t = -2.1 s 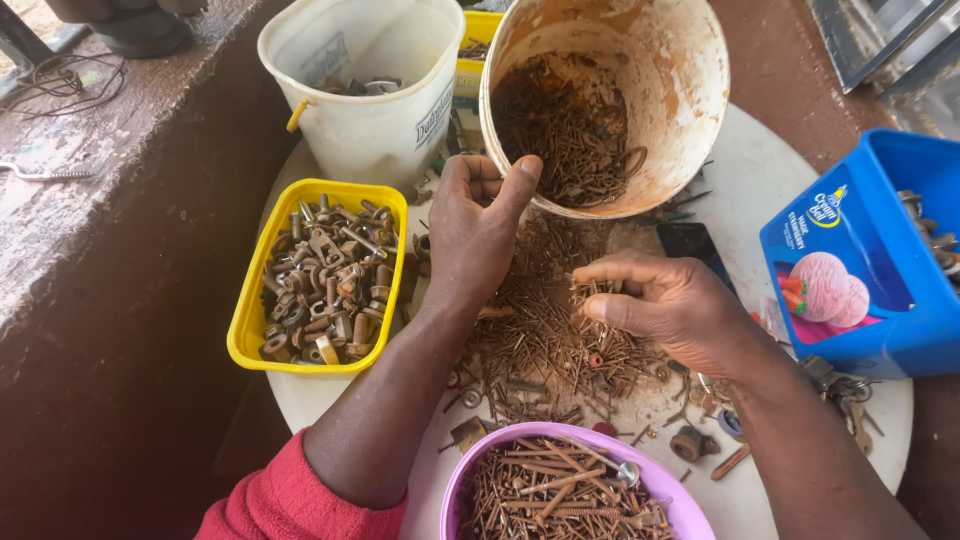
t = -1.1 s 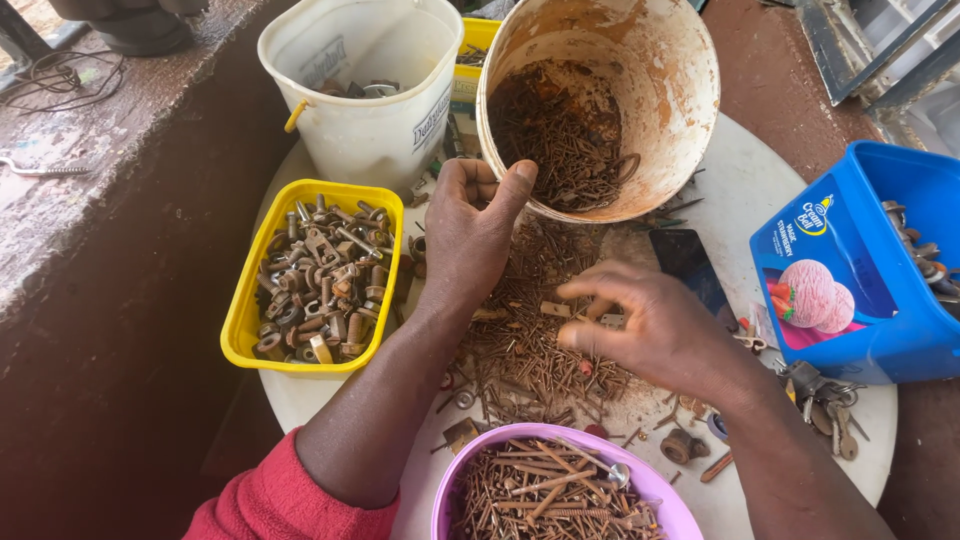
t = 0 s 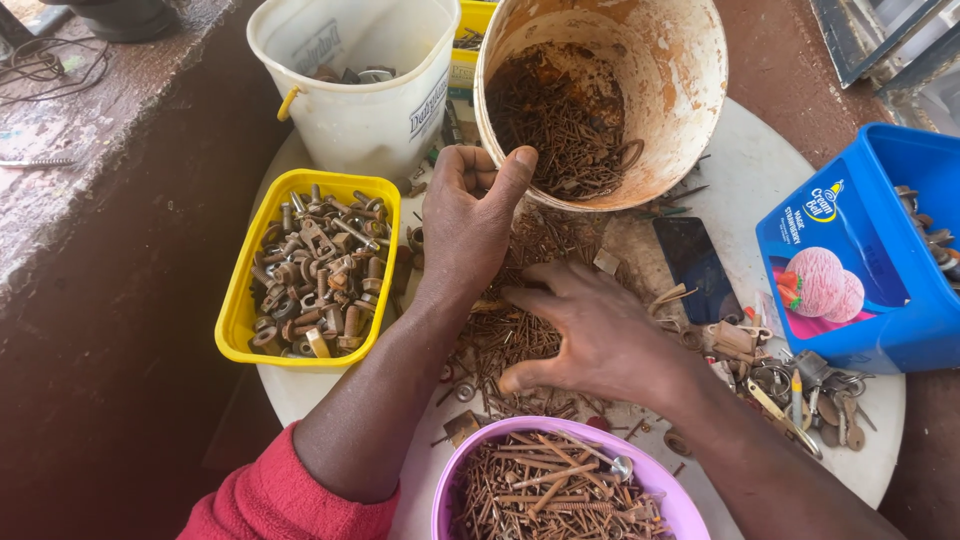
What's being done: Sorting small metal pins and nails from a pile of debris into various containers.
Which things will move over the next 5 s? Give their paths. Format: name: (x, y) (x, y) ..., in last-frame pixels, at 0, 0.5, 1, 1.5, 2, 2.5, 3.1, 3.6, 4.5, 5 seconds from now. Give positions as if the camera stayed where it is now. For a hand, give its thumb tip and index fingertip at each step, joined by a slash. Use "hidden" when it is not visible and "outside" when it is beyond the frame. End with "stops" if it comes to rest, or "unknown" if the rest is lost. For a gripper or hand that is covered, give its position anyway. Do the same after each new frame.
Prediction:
rust-stained white bucket: (600, 96) (598, 97) (598, 99) (595, 96) (592, 90) (587, 81) (588, 83) (594, 75) (598, 99) (599, 101)
handful of small rusty nails: (533, 333) (583, 288) (580, 304) (593, 308) (600, 292) (597, 291) (614, 91) hidden hidden hidden
right hand: (492, 388)/(510, 293) (561, 294)/(545, 270) (559, 323)/(547, 293) (577, 320)/(554, 300) (600, 300)/(574, 275) (598, 297)/(573, 280) (616, 99)/(616, 25) (627, 342)/(607, 305) (627, 304)/(602, 290) (626, 305)/(600, 272)

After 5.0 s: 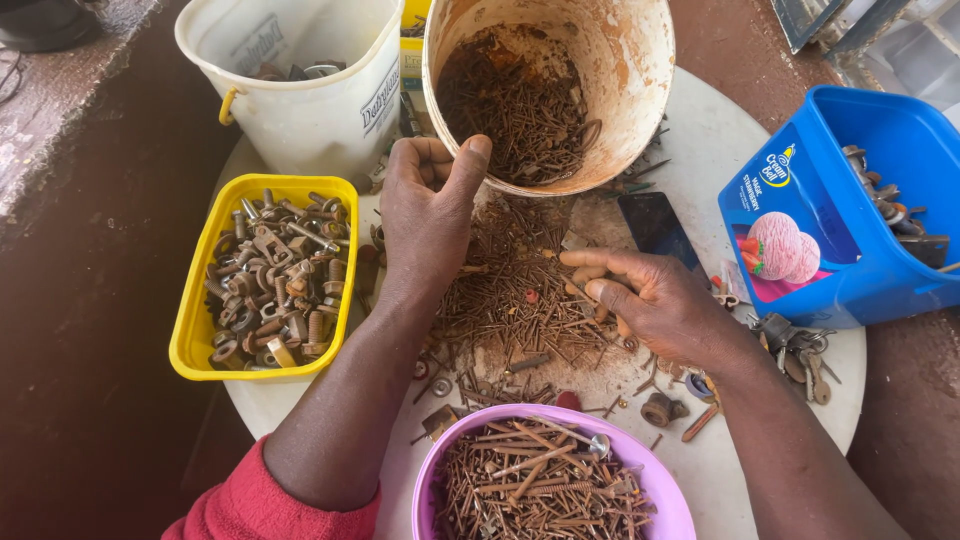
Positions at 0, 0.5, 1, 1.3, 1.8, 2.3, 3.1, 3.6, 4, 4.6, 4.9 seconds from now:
rust-stained white bucket: (547, 83) (546, 80) (544, 73) (545, 71) (538, 57) (532, 61) (549, 64) stops
handful of small rusty nails: hidden (581, 300) (571, 298) (594, 280) (582, 271) (605, 18) hidden hidden hidden hidden hidden
right hand: (594, 287)/(566, 255) (558, 324)/(553, 269) (561, 311)/(545, 287) (585, 296)/(576, 269) (577, 288)/(568, 260) outside (488, 255)/(468, 270) (521, 257)/(510, 245) (479, 235)/(466, 239) (462, 244)/(449, 246) (468, 248)/(459, 260)

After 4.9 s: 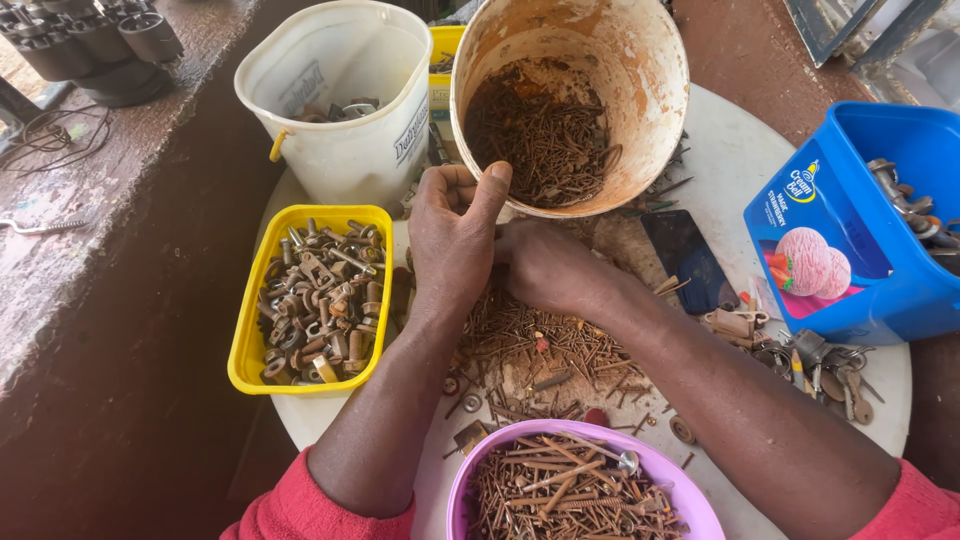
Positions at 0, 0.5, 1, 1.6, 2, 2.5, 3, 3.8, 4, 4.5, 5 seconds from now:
right hand: (496, 271)/(487, 282) (494, 276)/(473, 268) (515, 268)/(495, 254) (567, 267)/(550, 259) (765, 383)/(745, 374) (548, 247)/(523, 194) (587, 257)/(556, 249) (542, 282)/(531, 283) (541, 358)/(532, 290) (588, 290)/(564, 292) (568, 359)/(572, 281)

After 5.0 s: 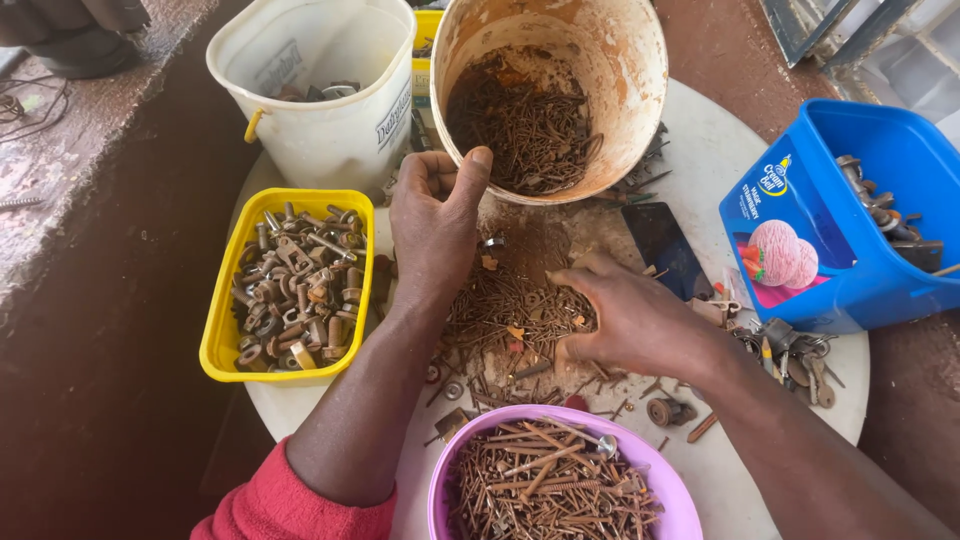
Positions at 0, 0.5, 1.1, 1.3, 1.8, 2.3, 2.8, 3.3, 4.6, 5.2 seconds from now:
handful of small rusty nails: hidden hidden hidden hidden hidden hidden (513, 312) (508, 316) (551, 317) (581, 289)
right hand: (548, 348)/(552, 271) (567, 309)/(546, 286) (588, 360)/(579, 335) (573, 324)/(558, 322) (555, 362)/(530, 285) (546, 305)/(527, 293) (487, 342)/(512, 285) (491, 343)/(500, 287) (535, 335)/(525, 296) (575, 317)/(558, 290)

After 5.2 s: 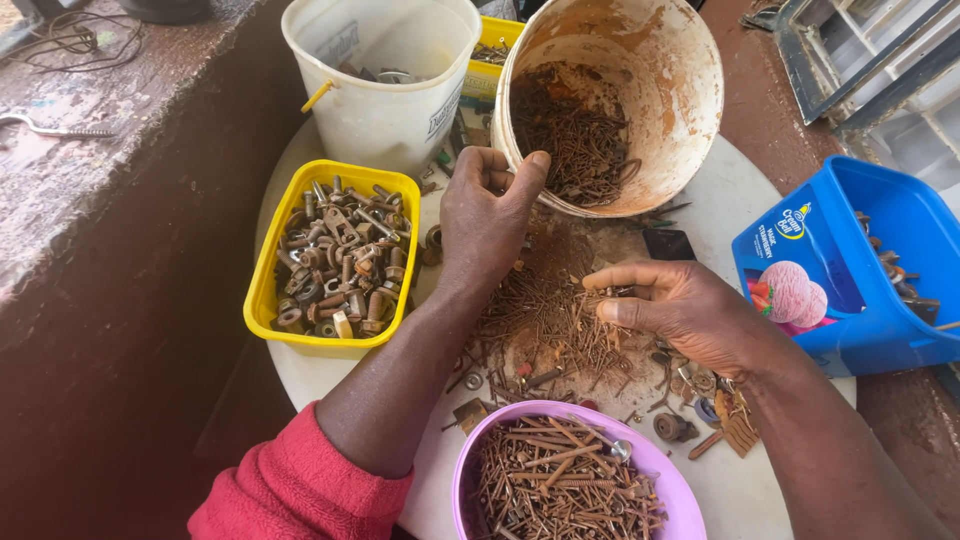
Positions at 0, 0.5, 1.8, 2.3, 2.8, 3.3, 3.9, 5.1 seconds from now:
handful of small rusty nails: (609, 295) (637, 209) hidden hidden hidden hidden hidden hidden
right hand: (601, 321)/(585, 294) (650, 219)/(618, 197) (472, 308)/(482, 286) (570, 268)/(551, 270) (472, 301)/(471, 306) (479, 345)/(458, 351) (498, 338)/(472, 348) (564, 357)/(564, 276)

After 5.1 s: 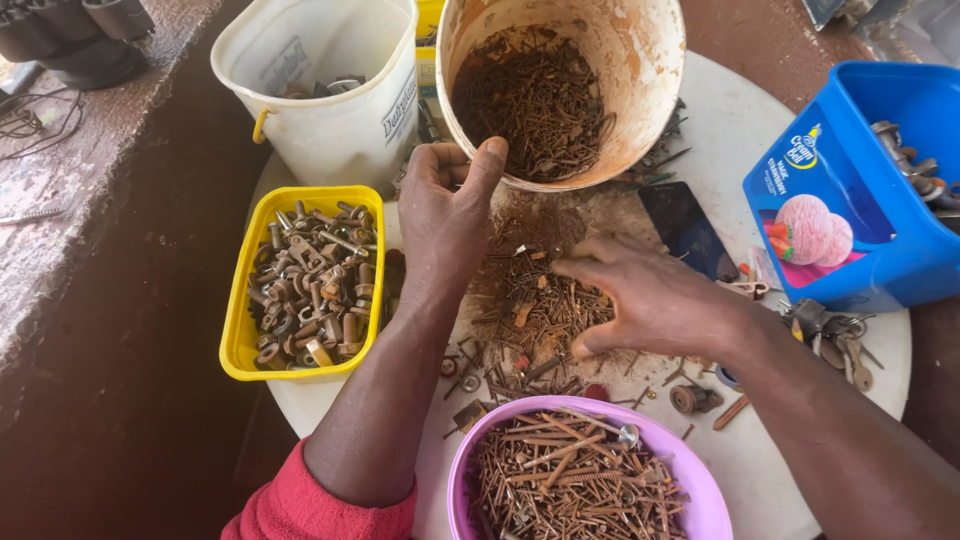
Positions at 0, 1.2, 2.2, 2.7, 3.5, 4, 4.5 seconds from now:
rust-stained white bucket: (559, 78) (558, 73) (557, 72) (554, 76) (552, 74) (542, 69) (544, 62)
handful of small rusty nails: hidden hidden (599, 274) (595, 289) (614, 275) (597, 271) (538, 59)
right hand: (562, 352)/(553, 264) (623, 306)/(602, 303) (593, 287)/(570, 267) (585, 310)/(571, 284) (609, 306)/(587, 276) (596, 286)/(574, 264) (550, 42)/outside

